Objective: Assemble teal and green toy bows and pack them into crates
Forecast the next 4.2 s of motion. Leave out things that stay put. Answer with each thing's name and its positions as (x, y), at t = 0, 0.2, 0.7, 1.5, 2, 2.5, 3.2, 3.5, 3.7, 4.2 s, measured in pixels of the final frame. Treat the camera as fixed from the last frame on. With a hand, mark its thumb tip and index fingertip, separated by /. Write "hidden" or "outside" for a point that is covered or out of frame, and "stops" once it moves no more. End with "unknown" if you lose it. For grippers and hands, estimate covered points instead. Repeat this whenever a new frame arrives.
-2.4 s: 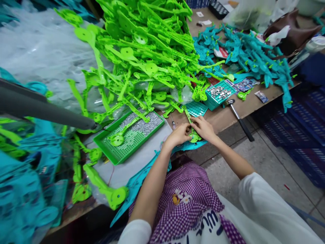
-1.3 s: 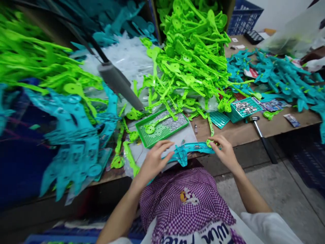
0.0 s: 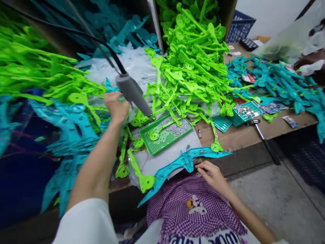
teal toy bow body: (186, 159) (185, 157) (195, 156) (195, 156) (185, 157) (185, 155) (184, 155) (184, 157) (185, 157) (182, 158)
translucent plastic limb insert: hidden hidden hidden (225, 129) (219, 129) (217, 132) (218, 135) stops
left hand: (126, 94)/(122, 96) (116, 92)/(107, 89) (117, 114)/(110, 111) (194, 168)/(196, 156) (218, 155)/(214, 141) (219, 155)/(214, 142) (220, 156)/(216, 144) (214, 165)/(214, 149) (176, 170)/(178, 159) (162, 170)/(162, 160)
right hand: (198, 169)/(194, 169) (188, 164)/(183, 165) (127, 152)/(129, 154) (212, 141)/(208, 138) (218, 133)/(221, 136) (217, 135)/(220, 135) (215, 127)/(211, 123) (214, 130)/(211, 125) (196, 141)/(192, 136) (167, 136)/(161, 136)

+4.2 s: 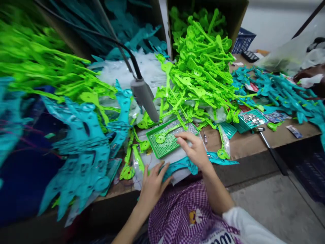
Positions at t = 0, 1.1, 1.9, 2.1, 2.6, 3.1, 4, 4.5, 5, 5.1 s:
teal toy bow body: (187, 164) hidden (185, 157) (188, 159) (189, 159) (192, 160) stops
green bow limb cover with disc end: hidden hidden (207, 123) (210, 123) (209, 134) (209, 144) (181, 155) (165, 129) (173, 129) (175, 129)
right hand: (179, 140)/(173, 139) (221, 111)/(219, 112) (215, 134)/(212, 129) (217, 128)/(213, 123) (216, 156)/(215, 158) (215, 174)/(217, 178) (238, 123)/(239, 123) (236, 130)/(233, 129) (225, 173)/(227, 169) (221, 174)/(222, 169)

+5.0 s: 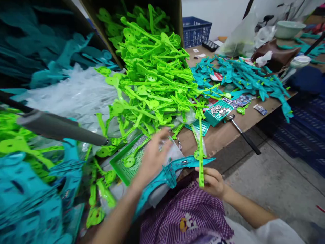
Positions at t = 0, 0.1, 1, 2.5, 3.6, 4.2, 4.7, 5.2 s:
green bow limb cover with disc end: (142, 148) (143, 147) (158, 144) stops
green bow limb cover with disc end: (201, 150) (195, 155) (200, 143) (200, 146) (202, 145) (200, 142) stops
left hand: (167, 139)/(165, 126) (194, 172)/(190, 152) (207, 161)/(201, 147) (205, 162)/(201, 149) (205, 162)/(203, 151) (201, 156)/(201, 148) (201, 148)/(197, 145) (202, 149)/(200, 140)
right hand: (200, 180)/(198, 178) (196, 183)/(194, 179) (197, 134)/(193, 130) (194, 132)/(190, 127) (198, 130)/(195, 127) (196, 127)/(193, 124) (194, 127)/(193, 124) (197, 128)/(194, 123)

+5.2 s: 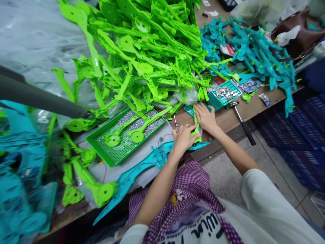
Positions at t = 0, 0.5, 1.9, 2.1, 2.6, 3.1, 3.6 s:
right hand: (197, 111)/(193, 106) (196, 111)/(193, 106) (199, 141)/(205, 140) (199, 141)/(206, 140) (174, 138)/(173, 130) (180, 135)/(177, 128) (199, 144)/(194, 137)

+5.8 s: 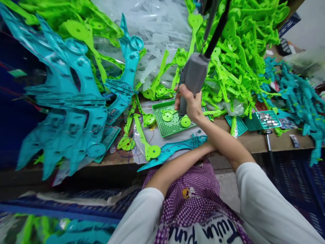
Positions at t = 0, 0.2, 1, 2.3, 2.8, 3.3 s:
gray electric screwdriver: (191, 81) (273, 86) (259, 98) (184, 94) (184, 94) (264, 87)
right hand: (181, 83)/(174, 91) (257, 88)/(232, 90) (261, 94)/(250, 99) (178, 96)/(177, 107) (179, 96)/(176, 106) (262, 99)/(233, 99)

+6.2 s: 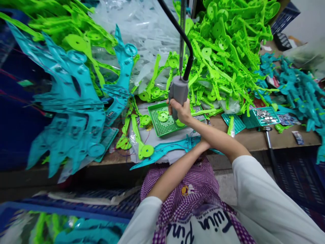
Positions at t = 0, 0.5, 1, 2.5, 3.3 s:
green bow limb cover with disc end: hidden hidden (231, 132) (234, 127) (239, 132)
gray electric screwdriver: (178, 95) (180, 94) (295, 121) hidden (218, 77)
right hand: (168, 98)/(170, 106) (171, 98)/(171, 107) (286, 125)/(258, 119) unknown

